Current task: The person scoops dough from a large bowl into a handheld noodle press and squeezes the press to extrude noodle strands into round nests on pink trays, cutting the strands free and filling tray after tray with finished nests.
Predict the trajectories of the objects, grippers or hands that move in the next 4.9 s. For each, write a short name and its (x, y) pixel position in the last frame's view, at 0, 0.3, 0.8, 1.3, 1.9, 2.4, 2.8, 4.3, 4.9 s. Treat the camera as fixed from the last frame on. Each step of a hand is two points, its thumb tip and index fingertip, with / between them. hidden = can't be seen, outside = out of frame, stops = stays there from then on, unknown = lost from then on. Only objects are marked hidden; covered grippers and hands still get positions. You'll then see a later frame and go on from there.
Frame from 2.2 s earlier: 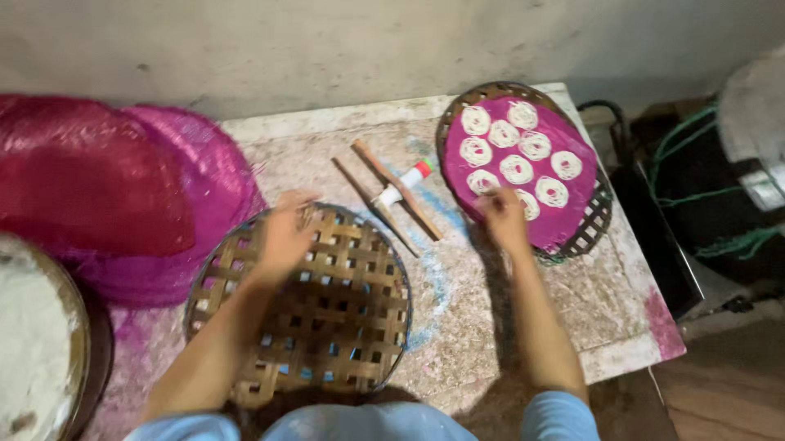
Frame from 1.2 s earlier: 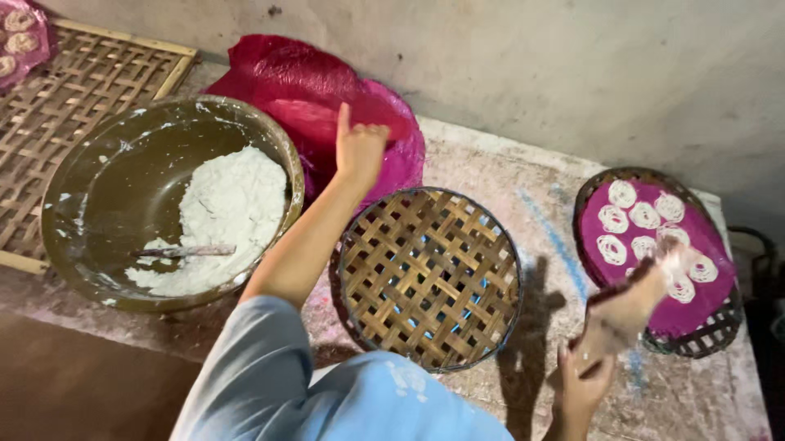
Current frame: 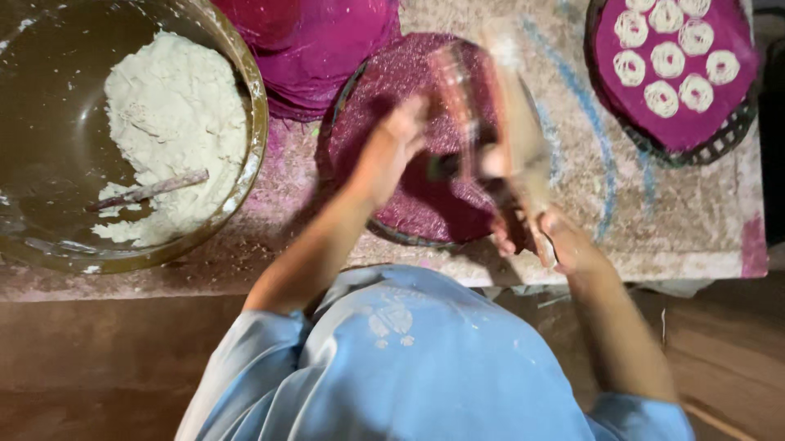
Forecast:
wooden noodle press: (500, 153) (430, 178) (420, 158) (423, 140) (442, 123) (394, 93) (389, 89) (406, 80) (407, 17)
left hand: (402, 111)/(440, 89) (319, 71)/(361, 84) (317, 74)/(343, 89) (319, 61)/(347, 73) (374, 139)/(374, 125) (260, 5)/(299, 27) (264, 19)/(297, 40) outside outside
right hand: (550, 216)/(501, 214) (484, 190)/(460, 232) (463, 171)/(475, 217) (467, 157)/(481, 197) (482, 150)/(484, 178) (437, 108)/(449, 151) (427, 93)/(447, 131) (456, 78)/(453, 126) (443, 24)/(461, 56)

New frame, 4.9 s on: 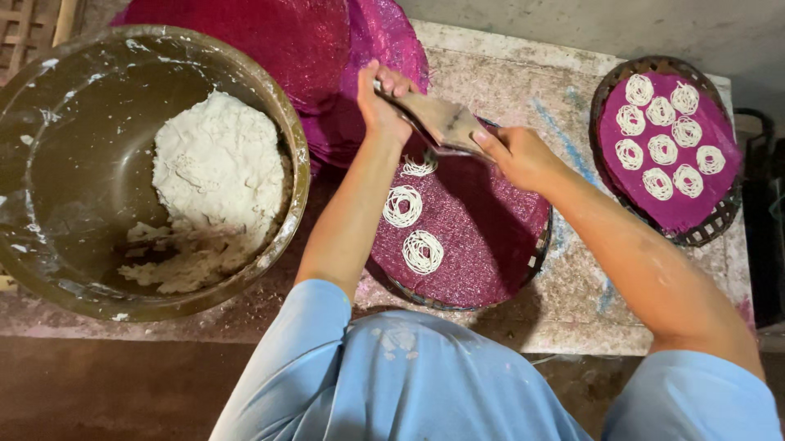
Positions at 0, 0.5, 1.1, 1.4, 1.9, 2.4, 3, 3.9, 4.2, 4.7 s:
wooden noodle press: (444, 126) (457, 120) (487, 107) (507, 125) (191, 432) outside outside outside outside outside
dough knife: (184, 245) (184, 245) (184, 245) (184, 245) (184, 245) (184, 245) (184, 245) (138, 247) (182, 230) (187, 227)
left hand: (370, 49)/(376, 74) (380, 42)/(394, 61) (433, 117)/(426, 100) (421, 167)/(420, 127) outside/(178, 436) outside/(18, 265) (48, 249)/(54, 226) outside outside outside
right hand: (476, 136)/(486, 159) (489, 131)/(494, 148) (517, 130)/(508, 153) (527, 167)/(521, 173) outside/(286, 372) (85, 435)/(121, 387) outside (117, 247)/(102, 226) (154, 235)/(169, 232) (156, 246)/(173, 245)

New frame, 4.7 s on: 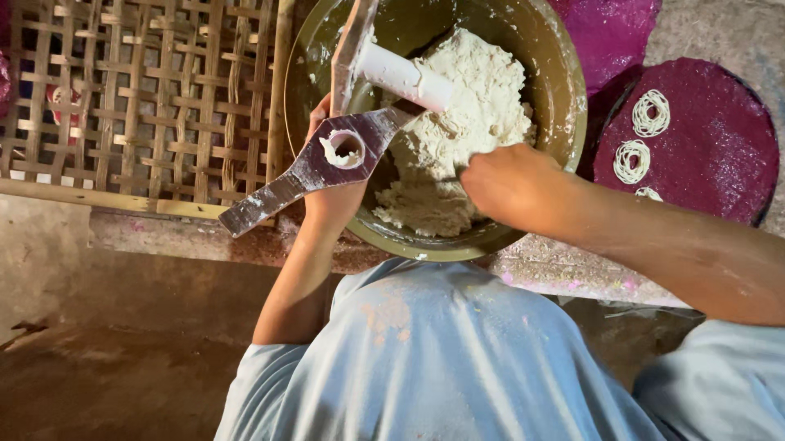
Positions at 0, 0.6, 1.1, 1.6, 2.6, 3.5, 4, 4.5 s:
wooden noodle press: (346, 123) (347, 123) (365, 114) (428, 140) (395, 69) (440, 125) (435, 125) (403, 75)
dough knife: (451, 175) (437, 208) (479, 200) (472, 168) (460, 149) (521, 143) (491, 148) (459, 133)
left hand: (380, 139)/(341, 93) (377, 141)/(343, 96) (379, 143)/(357, 86) (435, 162)/(432, 117) (403, 103)/(390, 33) (446, 174)/(450, 131) (435, 151)/(439, 90) (414, 101)/(396, 61)
right hand: (491, 194)/(497, 194) (471, 232)/(468, 229) (542, 229)/(525, 209) (514, 197)/(504, 187) (499, 185)/(489, 159) (591, 166)/(565, 151) (552, 187)/(540, 155) (495, 177)/(471, 142)

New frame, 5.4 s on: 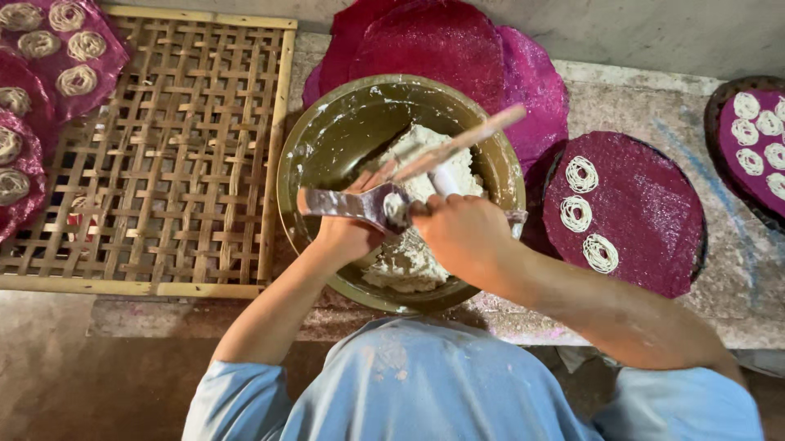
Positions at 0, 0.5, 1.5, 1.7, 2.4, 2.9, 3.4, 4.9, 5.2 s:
wooden noodle press: (390, 190) (392, 192) (421, 198) (463, 230) (475, 271) outside outside (679, 199) (682, 187)
round woven bamboo tray: (622, 216) (622, 216) (622, 216) (622, 216) (622, 216) (642, 224) (627, 225) (650, 219) (650, 219)
dark pink round mesh liner: (622, 213) (622, 213) (622, 213) (622, 213) (622, 213) (645, 224) (631, 227) (655, 220) (655, 220)
dough knife: (423, 211) (422, 215) hidden hidden hidden (449, 249) stops
left hand: (398, 219)/(394, 165) (394, 220)/(397, 183) (403, 248)/(416, 225) (431, 281)/(446, 253) (448, 253)/(473, 255) (643, 196)/(640, 167) (586, 236)/(565, 226) (606, 134)/(627, 143) (610, 125)/(631, 131)
right hand: (435, 225)/(421, 211) (436, 233)/(432, 223) (484, 202)/(514, 136) (552, 193)/(537, 139) (533, 323)/(496, 264) (765, 351)/(754, 307) outside (723, 214)/(706, 256) (720, 206)/(712, 240)

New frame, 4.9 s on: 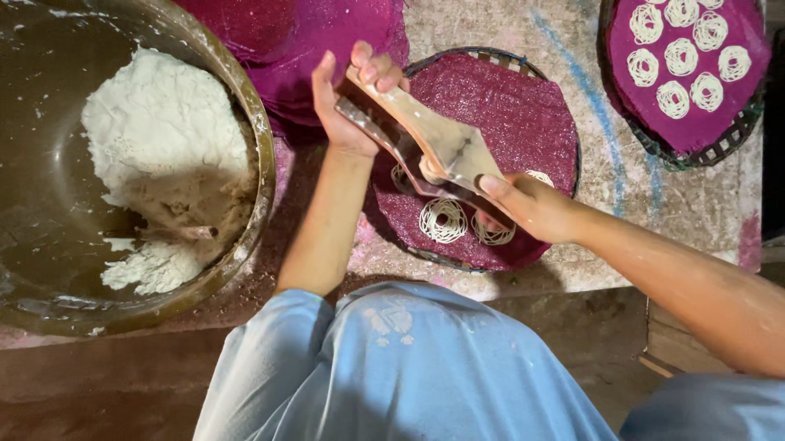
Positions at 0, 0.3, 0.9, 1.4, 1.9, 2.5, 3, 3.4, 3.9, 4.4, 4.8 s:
wooden noodle press: (439, 154) (443, 138) (460, 131) (487, 110) (454, 86) (457, 90) (471, 73) (503, 56) (506, 157) (499, 144) (514, 137)
left hand: (328, 57)/(356, 71) (332, 40)/(358, 52) (380, 62)/(420, 84) (393, 139)/(386, 97) outside outside/(373, 10) (404, 33)/(438, 61) (411, 74)/(407, 68) (408, 53)/(434, 85) (405, 48)/(428, 78) (420, 50)/(444, 74)
right hand: (491, 175)/(489, 222) (490, 163)/(498, 202) (508, 155)/(506, 182) (535, 143)/(515, 164) (499, 107)/(506, 153) (498, 106)/(509, 150) (514, 96)/(517, 124) (540, 97)/(534, 119) (550, 173)/(544, 206) (541, 165)/(537, 163) (555, 161)/(550, 157)

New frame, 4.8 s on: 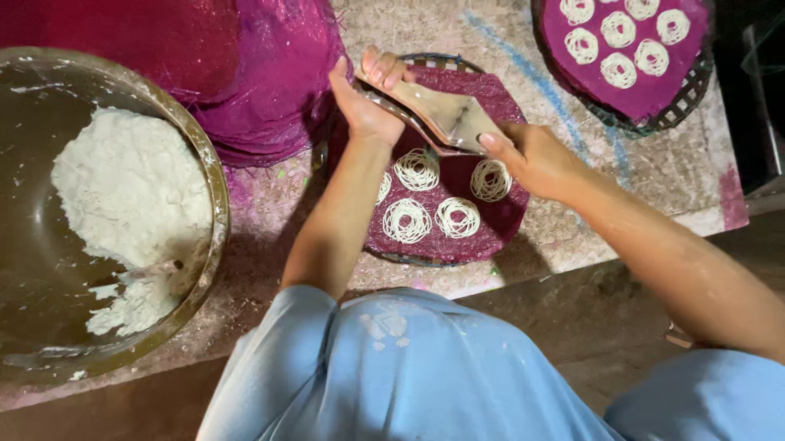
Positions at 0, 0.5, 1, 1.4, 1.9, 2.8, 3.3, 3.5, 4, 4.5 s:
wooden noodle press: (446, 123) (462, 112) (485, 137) (481, 120) (495, 111) (557, 80) (236, 416) outside outside outside
dough knife: (147, 272) (147, 272) (147, 272) (147, 272) (147, 272) (147, 272) (147, 272) (147, 272) (125, 267) (102, 261)
left hand: (343, 57)/(367, 75) (396, 117)/(403, 116) (389, 53)/(426, 59) (390, 43)/(416, 68) (405, 45)/(427, 65) (460, 139)/(466, 89) (261, 351)/(294, 318) (64, 375)/(120, 341) outside outside
right hand: (486, 137)/(490, 136) (496, 135)/(500, 150) (532, 144)/(531, 191) (527, 135)/(523, 153) (540, 122)/(540, 136) (579, 128)/(574, 116) (335, 439)/(306, 342) outside (49, 305)/(0, 315) (126, 284)/(110, 265)

